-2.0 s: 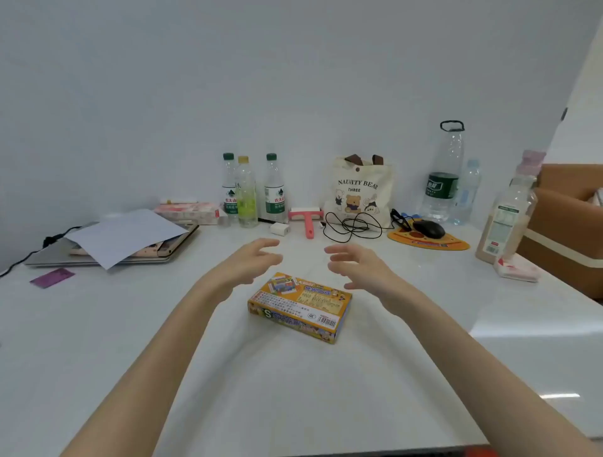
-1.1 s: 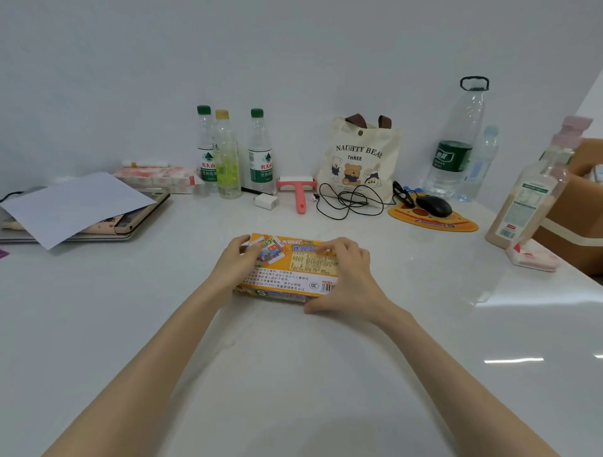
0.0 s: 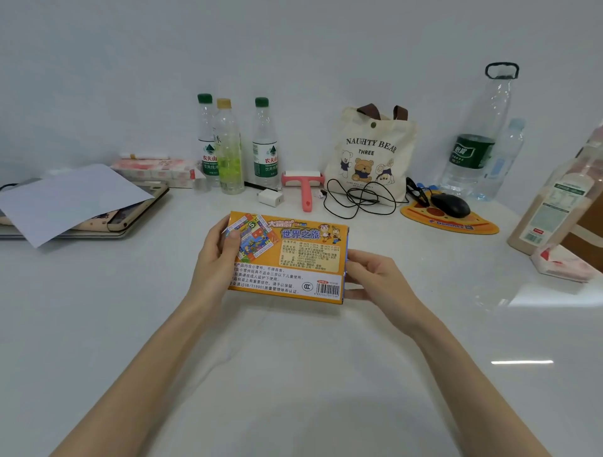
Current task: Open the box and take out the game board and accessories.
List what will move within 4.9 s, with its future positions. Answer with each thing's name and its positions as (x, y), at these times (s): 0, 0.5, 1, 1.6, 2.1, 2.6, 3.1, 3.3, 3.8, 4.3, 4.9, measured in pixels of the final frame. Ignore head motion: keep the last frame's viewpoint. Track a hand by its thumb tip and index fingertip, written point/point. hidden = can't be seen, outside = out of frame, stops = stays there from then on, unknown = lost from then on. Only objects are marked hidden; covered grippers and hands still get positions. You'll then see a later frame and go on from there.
colorful cardboard game box: (287, 257) (285, 261) (285, 256) (294, 232) (279, 244) (265, 245) (267, 242) (276, 247) (243, 246) (240, 241) (249, 237)
blue plastic accessory tray: hidden hidden hidden (298, 240) (295, 249) (303, 244) (315, 251) (323, 251) (299, 259) (322, 261) (335, 277)
left hand: (235, 229)/(233, 213) (236, 234)/(237, 222) (236, 235)/(246, 230) (309, 288)/(260, 200) (282, 286)/(252, 215) (270, 270)/(246, 205) (278, 274)/(245, 208) (242, 252)/(220, 216) (236, 216)/(278, 231) (237, 214)/(257, 221) (236, 219)/(244, 222)
right hand: (341, 262)/(323, 253) (343, 260)/(325, 267) (342, 258)/(335, 240) (319, 216)/(307, 209) (323, 237)/(335, 226) (306, 262)/(307, 246) (321, 263)/(315, 250) (331, 259)/(329, 250) (323, 266)/(322, 252) (352, 277)/(345, 259) (366, 280)/(381, 266)

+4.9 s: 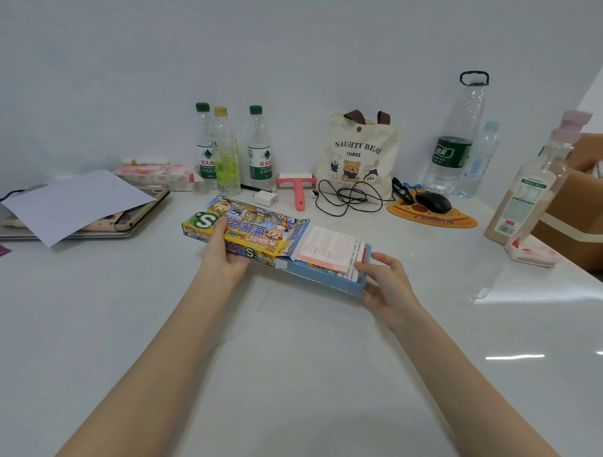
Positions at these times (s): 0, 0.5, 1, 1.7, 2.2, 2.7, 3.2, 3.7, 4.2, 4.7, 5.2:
colorful cardboard game box: (247, 231) (247, 237) (256, 248) (242, 244) (201, 245) (163, 247) stops
blue plastic accessory tray: (325, 266) (350, 279) (345, 291) (326, 286) (294, 289) (255, 275) (264, 278) (308, 286) (308, 287) (327, 283) (346, 278)
pink and white instruction sheet: (328, 250) (346, 267) (340, 280) (323, 275) (293, 283) (255, 266) (323, 229) (389, 250) (382, 264) (417, 253) (436, 246)
colorful folding paper game board: hidden hidden hidden hidden hidden (232, 279) (273, 266) (313, 280) (307, 275) (323, 274) (343, 269)
left hand: (235, 216)/(242, 219) (243, 228)/(242, 231) (249, 226)/(242, 229) (264, 260)/(261, 233) (226, 252)/(222, 232) (199, 247)/(195, 228) (282, 289)/(262, 238) (309, 317)/(323, 258) (359, 293)/(348, 260) (363, 304)/(369, 273) (373, 306)/(387, 277)
right hand: (353, 267)/(366, 255) (392, 269)/(394, 255) (377, 257)/(370, 248) (345, 245)/(340, 235) (290, 326)/(294, 262) (255, 284)/(263, 254) (343, 218)/(331, 231) (403, 233)/(404, 227) (366, 268)/(367, 253) (389, 253)/(402, 246) (420, 251)/(417, 235)

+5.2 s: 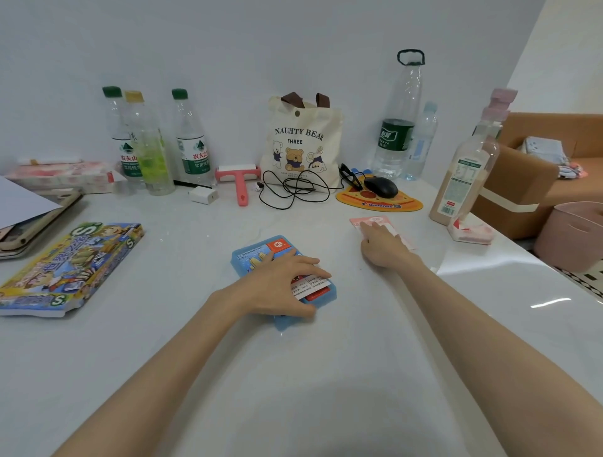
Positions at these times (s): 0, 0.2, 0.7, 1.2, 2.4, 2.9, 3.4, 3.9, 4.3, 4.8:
blue plastic accessory tray: (284, 282) (284, 282) (279, 285) (231, 297) (267, 298) (270, 297) (271, 303) (273, 305) (260, 300) (303, 280)
colorful folding paper game board: (283, 270) (283, 270) (279, 273) (236, 283) (261, 265) (271, 278) (273, 266) (250, 258) (183, 246) (186, 247)
small red game pawn: hidden hidden hidden hidden hidden hidden hidden hidden (243, 276) (287, 260)
left hand: (316, 308)/(330, 273) (317, 304)/(331, 271) (232, 260)/(233, 238) (208, 276)/(203, 249) (230, 275)/(228, 247) (239, 279)/(229, 255) (235, 281)/(229, 259) (216, 249)/(226, 248) (143, 240)/(152, 235) (150, 243)/(155, 239)
right hand: (367, 240)/(364, 223) (369, 238)/(362, 217) (290, 256)/(290, 242) (233, 312)/(246, 260) (281, 228)/(272, 238) (286, 280)/(292, 252) (295, 251)/(299, 224) (274, 246)/(286, 225) (258, 288)/(260, 264) (289, 287)/(302, 249)

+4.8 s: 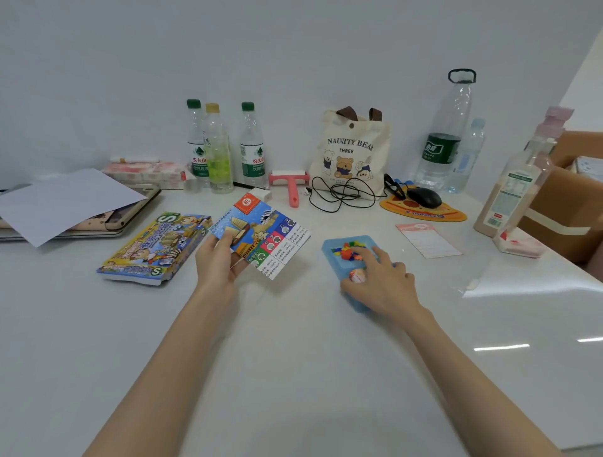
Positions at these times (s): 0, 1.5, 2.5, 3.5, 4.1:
blue plastic accessory tray: (360, 272) (422, 265) stops
colorful folding paper game board: (260, 236) (303, 250) (317, 250) (307, 238) (307, 250)
small red game pawn: (346, 253) (401, 246) stops
left hand: (232, 230)/(236, 226) (270, 260)/(279, 212) (319, 288)/(311, 226) (237, 221)/(245, 232) (243, 222)/(255, 229)
right hand: (344, 279)/(356, 246) (330, 239)/(324, 243) (327, 246)/(321, 232) (368, 238)/(371, 217) (304, 240)/(309, 230)

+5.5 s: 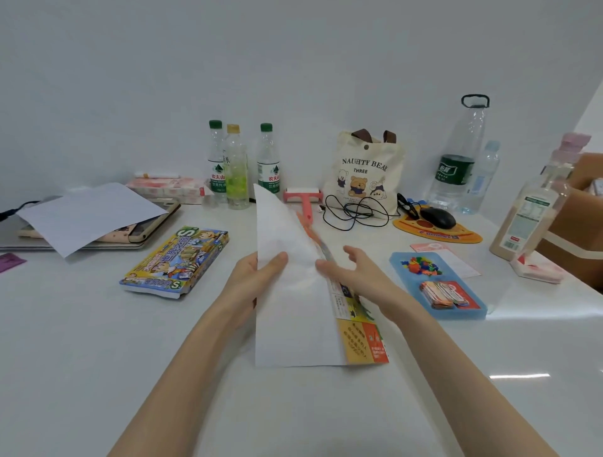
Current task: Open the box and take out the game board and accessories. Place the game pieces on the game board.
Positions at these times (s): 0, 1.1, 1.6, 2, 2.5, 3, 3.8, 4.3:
colorful cardboard game box: (176, 261) (176, 261) (176, 261) (176, 261) (176, 261) (176, 261) (175, 257) (167, 251)
colorful folding paper game board: (307, 287) (325, 208) (326, 243) (322, 303) (302, 297) (305, 288) stops
left hand: (284, 256)/(292, 257) (267, 207)/(265, 207) (257, 249)/(257, 235) (240, 285)/(256, 280) (295, 294)/(293, 274) (310, 288)/(307, 269) (207, 267)/(213, 246) (196, 264)/(201, 237)
right hand: (317, 261)/(343, 245) (406, 215)/(398, 215) (395, 253)/(396, 248) (394, 293)/(386, 276) (354, 292)/(349, 278) (352, 289)/(352, 270) (262, 278)/(257, 268) (250, 283)/(255, 291)

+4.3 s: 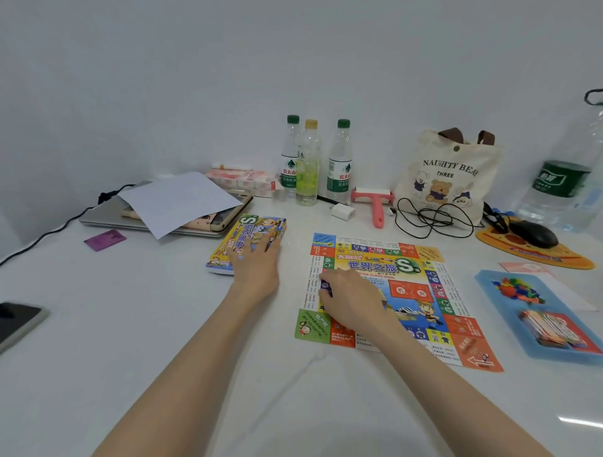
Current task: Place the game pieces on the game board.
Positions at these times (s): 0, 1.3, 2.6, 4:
colorful cardboard game box: (247, 243) (262, 247) stops
blue plastic accessory tray: (538, 315) (564, 319) (569, 326) (569, 326)
small red game pawn: (509, 290) (512, 291) hidden (449, 301)
left hand: (271, 258)/(276, 232) (438, 307)/(432, 303) (422, 281)/(426, 272) (451, 298)/(451, 297)
right hand: (325, 285)/(330, 294) (512, 313)/(519, 287) (502, 286)/(495, 287) (462, 293)/(459, 293)

